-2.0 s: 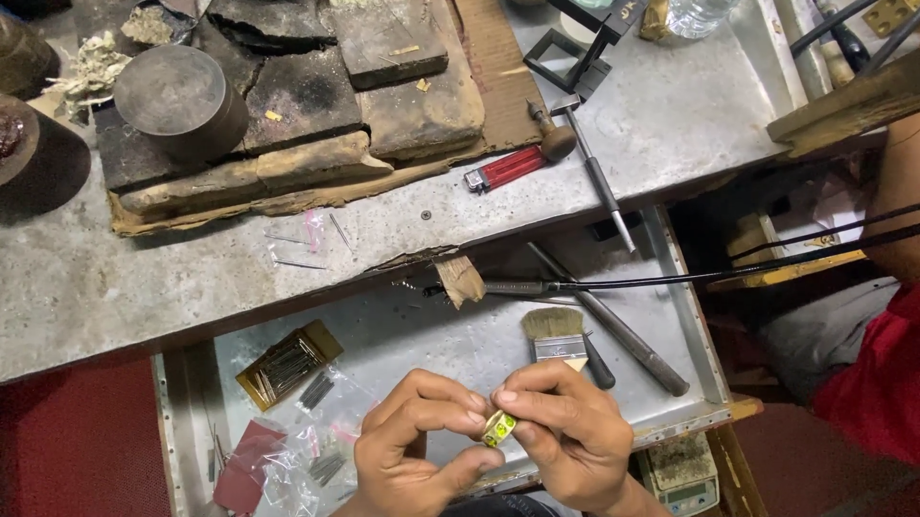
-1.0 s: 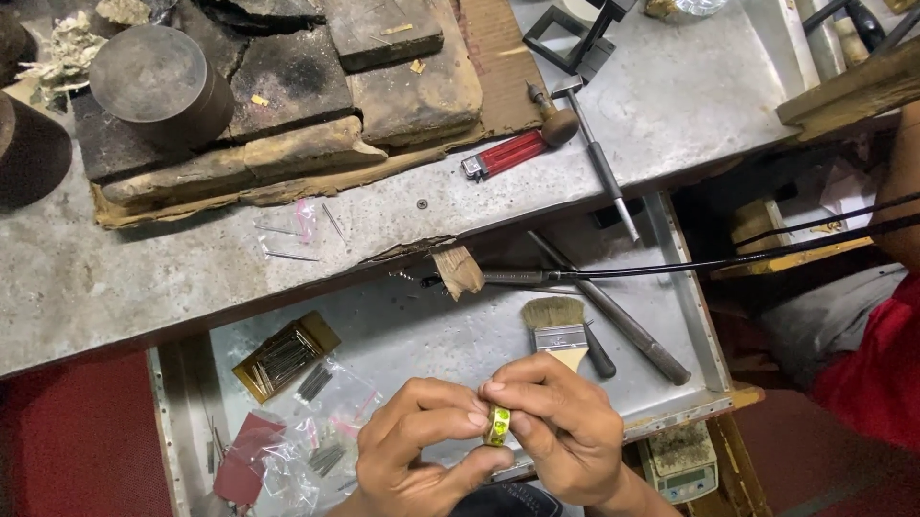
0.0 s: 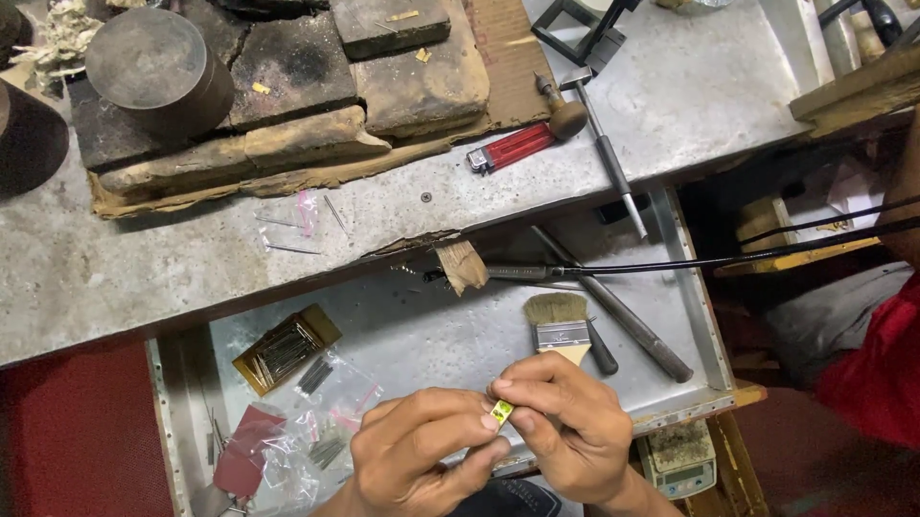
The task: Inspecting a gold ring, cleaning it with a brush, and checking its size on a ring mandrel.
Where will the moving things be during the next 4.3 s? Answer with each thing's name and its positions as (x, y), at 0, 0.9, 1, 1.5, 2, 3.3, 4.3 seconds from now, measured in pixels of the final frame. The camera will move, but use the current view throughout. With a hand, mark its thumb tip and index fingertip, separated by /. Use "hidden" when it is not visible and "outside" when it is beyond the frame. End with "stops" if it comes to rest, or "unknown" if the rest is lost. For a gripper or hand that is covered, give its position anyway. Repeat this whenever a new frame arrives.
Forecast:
left hand: (508, 441)/(489, 423) (500, 437)/(484, 404) (500, 436)/(487, 407) (492, 432)/(474, 404) (490, 431)/(471, 418) (489, 431)/(472, 418) (491, 427)/(471, 408)
right hand: (517, 411)/(498, 388) (514, 419)/(497, 391) (514, 418)/(497, 392) (513, 420)/(500, 393) (510, 426)/(510, 411) (509, 431)/(502, 415) (503, 430)/(508, 413)

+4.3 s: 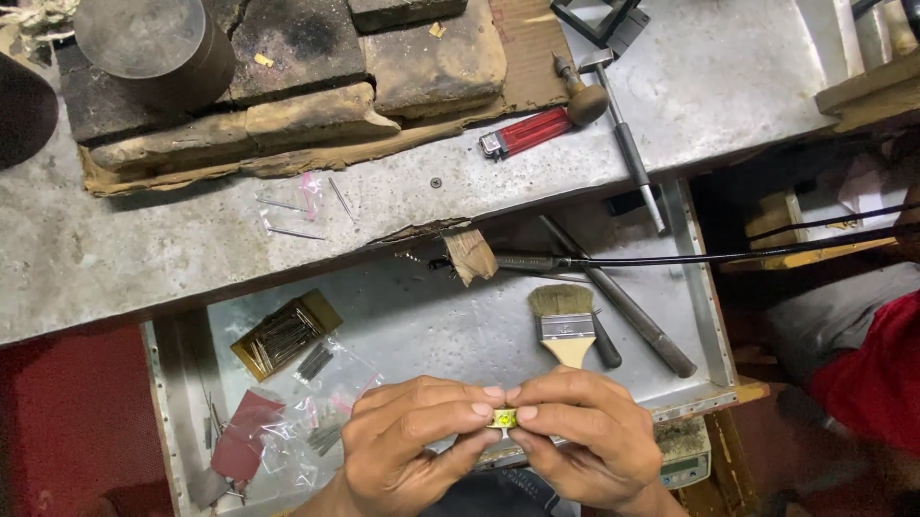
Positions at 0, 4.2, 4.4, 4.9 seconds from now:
gold ring: (503, 418) (455, 328) (433, 317) (425, 313)
left hand: (503, 426)/(484, 406) (458, 351)/(450, 320) (433, 332)/(435, 311) (416, 317)/(416, 302)
right hand: (515, 428)/(521, 411) (482, 419)/(475, 408) (486, 338)/(482, 327) (434, 319)/(433, 300)

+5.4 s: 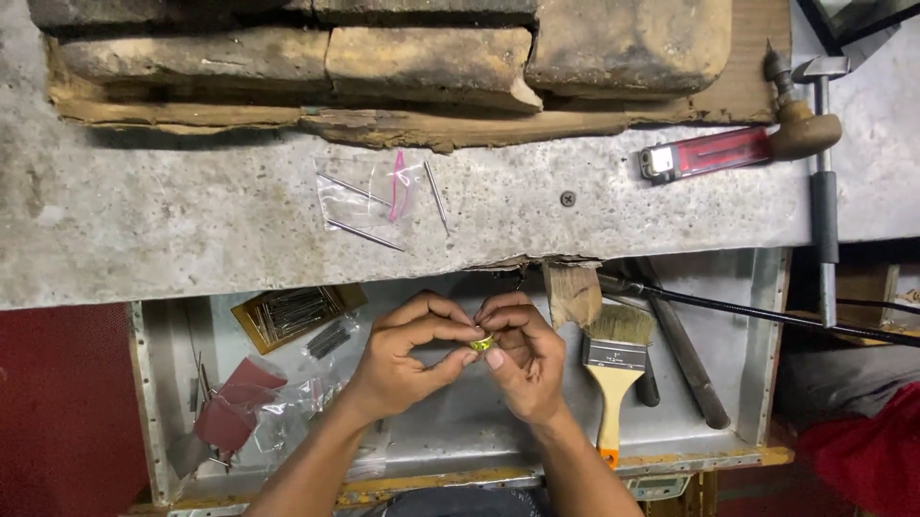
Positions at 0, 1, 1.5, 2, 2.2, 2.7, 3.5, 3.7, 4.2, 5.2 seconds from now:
gold ring: (482, 343) (483, 340) (481, 341) (479, 335) (474, 335) (468, 335) (477, 336) (477, 337) (479, 338) (531, 464)
left hand: (473, 349)/(479, 330) (477, 349)/(479, 330) (477, 349)/(478, 331) (467, 341)/(472, 317) (467, 341)/(472, 315) (463, 339)/(469, 316) (475, 339)/(480, 316) (477, 342)/(482, 321) (477, 339)/(483, 321) (527, 490)/(525, 449)
right hand: (492, 348)/(487, 323) (488, 346)/(489, 323) (490, 346)/(489, 325) (482, 345)/(487, 327) (476, 343)/(483, 327) (468, 341)/(475, 326) (482, 341)/(480, 336) (481, 341)/(480, 335) (481, 343)/(483, 338) (541, 467)/(550, 441)

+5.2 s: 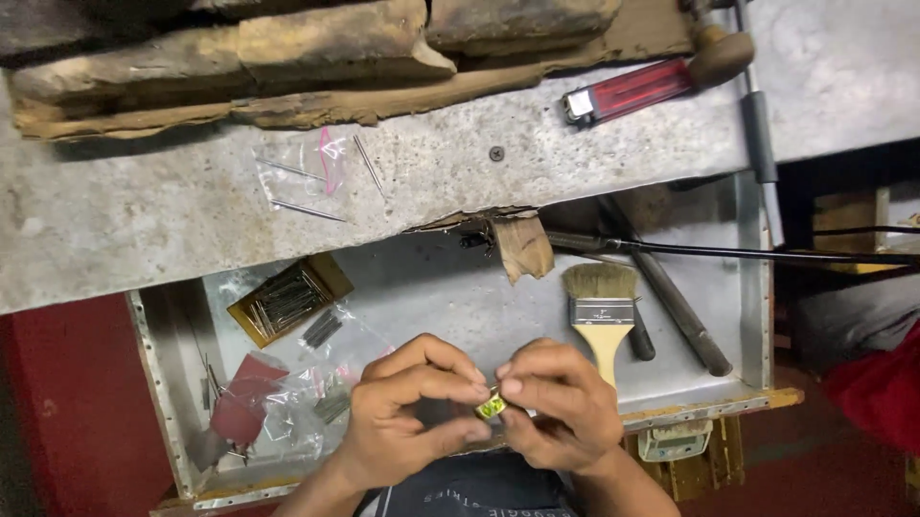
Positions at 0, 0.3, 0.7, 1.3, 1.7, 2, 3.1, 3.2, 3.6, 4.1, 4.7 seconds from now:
gold ring: (492, 406) (507, 450) (521, 492) (526, 506) (522, 500) (523, 505) outside stops
left hand: (489, 430)/(484, 393) (508, 486)/(496, 453) outside/(506, 476) outside/(518, 497) outside/(514, 492) outside/(523, 483) outside/(531, 488) outside/(533, 486) outside/(533, 479) outside/(534, 481) outside/(536, 490)
right hand: (503, 409)/(509, 384) (515, 456)/(529, 447) (525, 507)/(543, 497) outside/(545, 510) outside/(541, 503) (541, 505)/(544, 512) outside outside outside/(555, 511) outside/(557, 510) outside/(558, 515)

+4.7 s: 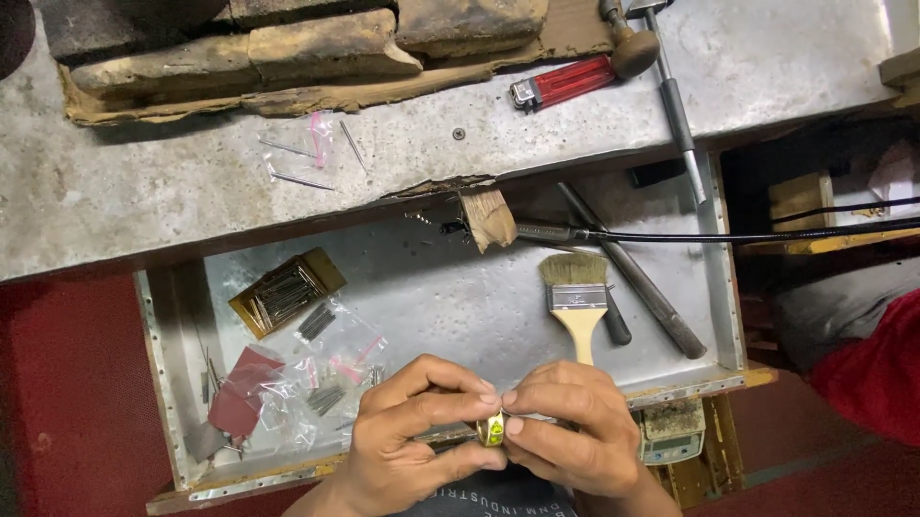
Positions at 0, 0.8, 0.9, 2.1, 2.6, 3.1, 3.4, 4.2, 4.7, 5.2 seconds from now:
gold ring: (492, 428) (490, 416) (492, 416) (486, 417) (485, 412) (488, 417) (486, 414) stops
left hand: (505, 455)/(490, 399) (494, 447)/(484, 401) (491, 443)/(482, 409) (480, 434)/(475, 402) (478, 428)/(469, 397) (478, 432)/(476, 425) (474, 431)/(479, 427) (480, 426)/(468, 411) (480, 423)/(467, 408) (478, 422)/(471, 415)
right hand: (499, 436)/(510, 420) (499, 424)/(512, 414) (499, 420)/(513, 411) (492, 425)/(506, 411) (492, 433)/(505, 415) (492, 426)/(505, 419) (489, 422)/(502, 418) (506, 413)/(496, 418) (505, 418)/(490, 412) (495, 418)/(505, 412)

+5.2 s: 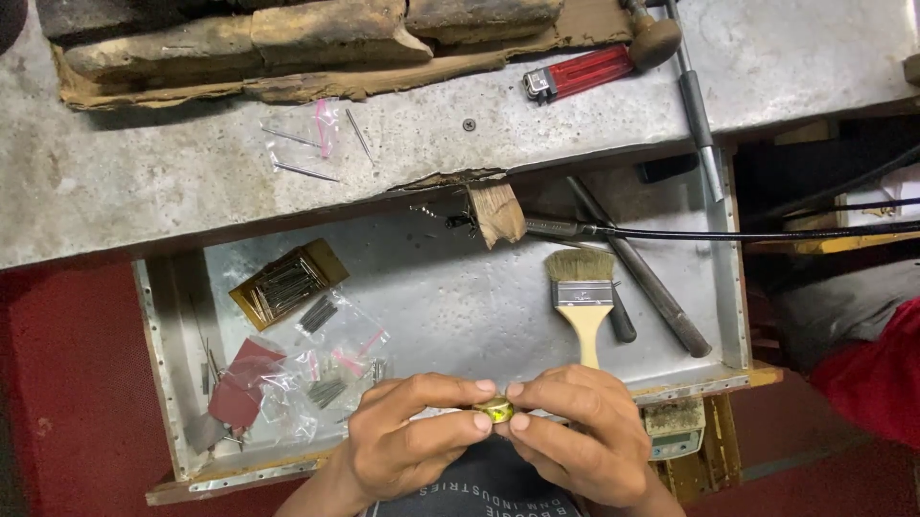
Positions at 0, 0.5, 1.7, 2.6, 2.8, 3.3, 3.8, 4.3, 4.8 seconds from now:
gold ring: (496, 411) (497, 412) (500, 410) (498, 415) (497, 415) (497, 415) (496, 415) (486, 405) (425, 363)
left hand: (486, 424)/(481, 418) (486, 427)/(485, 420) (491, 433)/(480, 410) (492, 431)/(477, 415) (493, 432)/(476, 413) (494, 431)/(476, 414) (494, 432)/(477, 411) (474, 411)/(470, 395) (410, 380)/(420, 348)
right hand: (505, 420)/(516, 416) (504, 420)/(516, 417) (505, 423)/(517, 411) (501, 425)/(516, 414) (503, 425)/(516, 415) (506, 423)/(517, 415) (503, 426)/(515, 415) (491, 430)/(503, 417) (659, 313)/(673, 294)

